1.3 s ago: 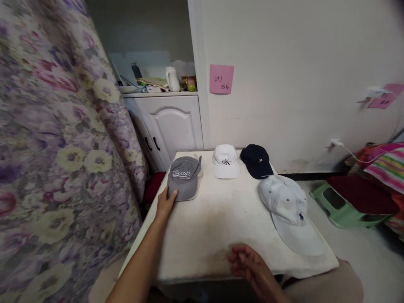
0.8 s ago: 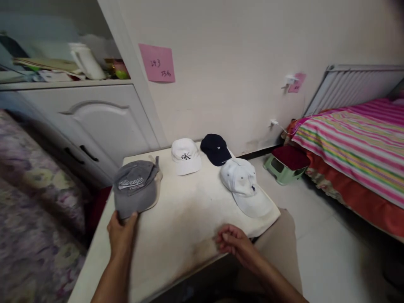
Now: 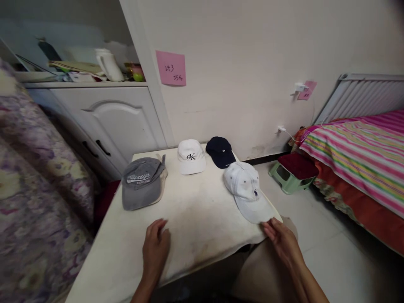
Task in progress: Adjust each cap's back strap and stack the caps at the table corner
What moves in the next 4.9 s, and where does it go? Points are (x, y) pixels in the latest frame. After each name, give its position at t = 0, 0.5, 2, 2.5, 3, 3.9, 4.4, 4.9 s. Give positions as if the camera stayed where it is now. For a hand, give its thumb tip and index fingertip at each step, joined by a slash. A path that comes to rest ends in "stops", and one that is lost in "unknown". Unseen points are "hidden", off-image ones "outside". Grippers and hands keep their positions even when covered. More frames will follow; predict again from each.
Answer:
light blue polo cap: (247, 189) (243, 191) (202, 297) outside outside outside outside outside
left hand: (166, 230)/(167, 222) (171, 229)/(171, 224) (138, 266)/(155, 265) (163, 278)/(168, 283) (180, 285)/(183, 297) (185, 291)/(187, 281) (191, 297)/(192, 283) (178, 289)/(189, 268)
right hand: (271, 221)/(272, 219) (259, 216)/(262, 220) (222, 267)/(215, 252) (231, 258)/(228, 251) (235, 276)/(221, 256) (240, 265)/(232, 253) outside/(195, 283) (199, 298)/(189, 295)

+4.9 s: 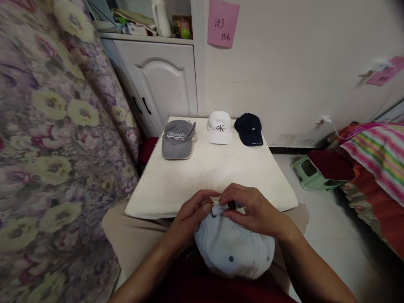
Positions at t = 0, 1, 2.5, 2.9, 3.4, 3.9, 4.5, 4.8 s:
left hand: (212, 205)/(218, 197) (215, 206)/(221, 196) (214, 209)/(216, 204) (220, 209)/(222, 214) (218, 206)/(216, 213) (218, 207)/(213, 216) (217, 201)/(212, 212) (219, 202)/(219, 210)
right hand: (226, 215)/(221, 209) (225, 207)/(229, 207) (233, 214)/(233, 211) (226, 213)/(231, 210) (226, 209)/(228, 209) (222, 204)/(222, 201) (224, 201)/(221, 203) (226, 193)/(226, 195)

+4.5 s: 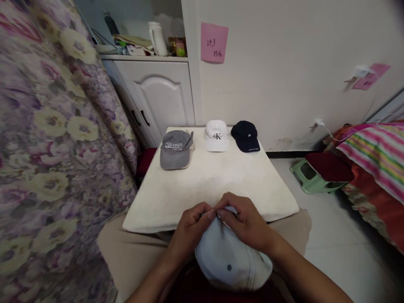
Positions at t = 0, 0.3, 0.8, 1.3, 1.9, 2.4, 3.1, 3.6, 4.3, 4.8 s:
light blue polo cap: (232, 257) (231, 255) (229, 255) (224, 254) (224, 241) (222, 231) (235, 218) (226, 210) (226, 214) (228, 219)
left hand: (215, 211)/(210, 223) (216, 212)/(217, 220) (215, 215)/(213, 205) (207, 217)/(201, 207) (202, 227)/(204, 225) (196, 196)/(196, 197) (200, 205)/(209, 203) (195, 186)/(206, 187) (206, 211)/(208, 197) (195, 208)/(209, 203)
right hand: (221, 211)/(218, 213) (223, 203)/(222, 204) (221, 213)/(221, 212) (227, 208)/(232, 213) (245, 189)/(247, 195) (256, 225)/(244, 225) (253, 179)/(246, 181) unknown

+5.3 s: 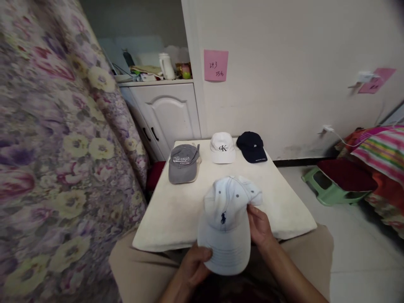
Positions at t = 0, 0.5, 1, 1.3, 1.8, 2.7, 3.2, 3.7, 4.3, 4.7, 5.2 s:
light blue polo cap: (227, 221) (189, 126) (179, 157) (178, 161) (181, 162) stops
white CK cap: (223, 148) (223, 148) (223, 148) (223, 148) (223, 148) (223, 148) (223, 148) (222, 142) (241, 197) (241, 214) (241, 237)
left hand: (210, 253)/(220, 233) (176, 141)/(174, 130) (171, 171)/(169, 163) (171, 176)/(168, 167) (171, 175)/(166, 171) (192, 168)/(184, 162) (215, 162)/(217, 162) (215, 153)/(217, 153) (227, 222)/(229, 215) (226, 220)/(226, 210) (214, 224)/(218, 210)
right hand: (248, 207)/(243, 202) (235, 216)/(232, 214) (233, 217)/(231, 217) (233, 217)/(231, 218) (233, 217)/(231, 217) (234, 216)/(232, 216) (234, 214)/(231, 216) unknown

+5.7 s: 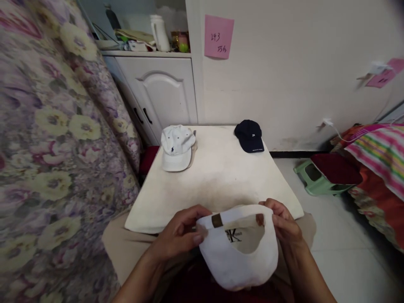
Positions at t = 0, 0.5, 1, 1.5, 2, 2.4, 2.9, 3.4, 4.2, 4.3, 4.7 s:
white CK cap: (239, 249) (236, 243) (237, 256) (236, 254) (239, 257) (239, 258) (234, 256) stops
left hand: (204, 238)/(212, 225) (215, 227)/(215, 226) (224, 234)/(218, 236) (223, 232)/(218, 234) (225, 229)/(220, 235) (222, 233)/(222, 233) (224, 225)/(218, 227) (224, 223)/(218, 227) (219, 222)/(219, 225) (219, 222)/(219, 226) (217, 227)/(216, 230)
right hand: (272, 217)/(268, 219) (269, 214)/(267, 214) (249, 248)/(237, 216) (235, 228)/(228, 215) (226, 231)/(220, 222) (228, 228)/(223, 220) (222, 234)/(219, 221) (228, 220)/(231, 229) (228, 231)/(226, 217) (228, 233)/(224, 215) (229, 219)/(229, 218)

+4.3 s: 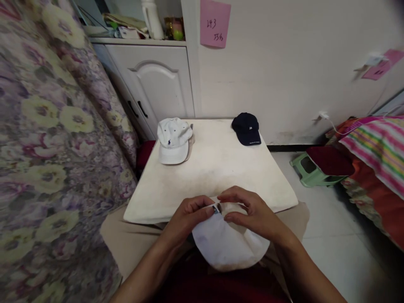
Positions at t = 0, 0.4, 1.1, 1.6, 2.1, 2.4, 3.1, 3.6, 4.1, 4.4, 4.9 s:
white CK cap: (229, 237) (229, 237) (229, 238) (227, 219) (221, 208) (219, 206) (215, 205) (220, 210) (228, 200) (225, 203) (211, 200)
left hand: (216, 209)/(215, 213) (213, 213)/(213, 217) (201, 227)/(204, 226) (192, 204)/(199, 195) (193, 180)/(196, 173) (188, 186)/(198, 185) (192, 179)/(210, 176) (203, 187)/(216, 189) (205, 205)/(213, 201) (206, 219)/(212, 202) (186, 207)/(198, 187)
right hand: (224, 219)/(221, 203) (225, 206)/(225, 205) (272, 219)/(247, 207) (259, 191)/(254, 189) (258, 191)/(245, 187) (251, 181)/(243, 178) (236, 199)/(227, 188) (245, 185)/(223, 187) (252, 178)/(227, 177) (254, 178)/(241, 175) (245, 181)/(240, 179)

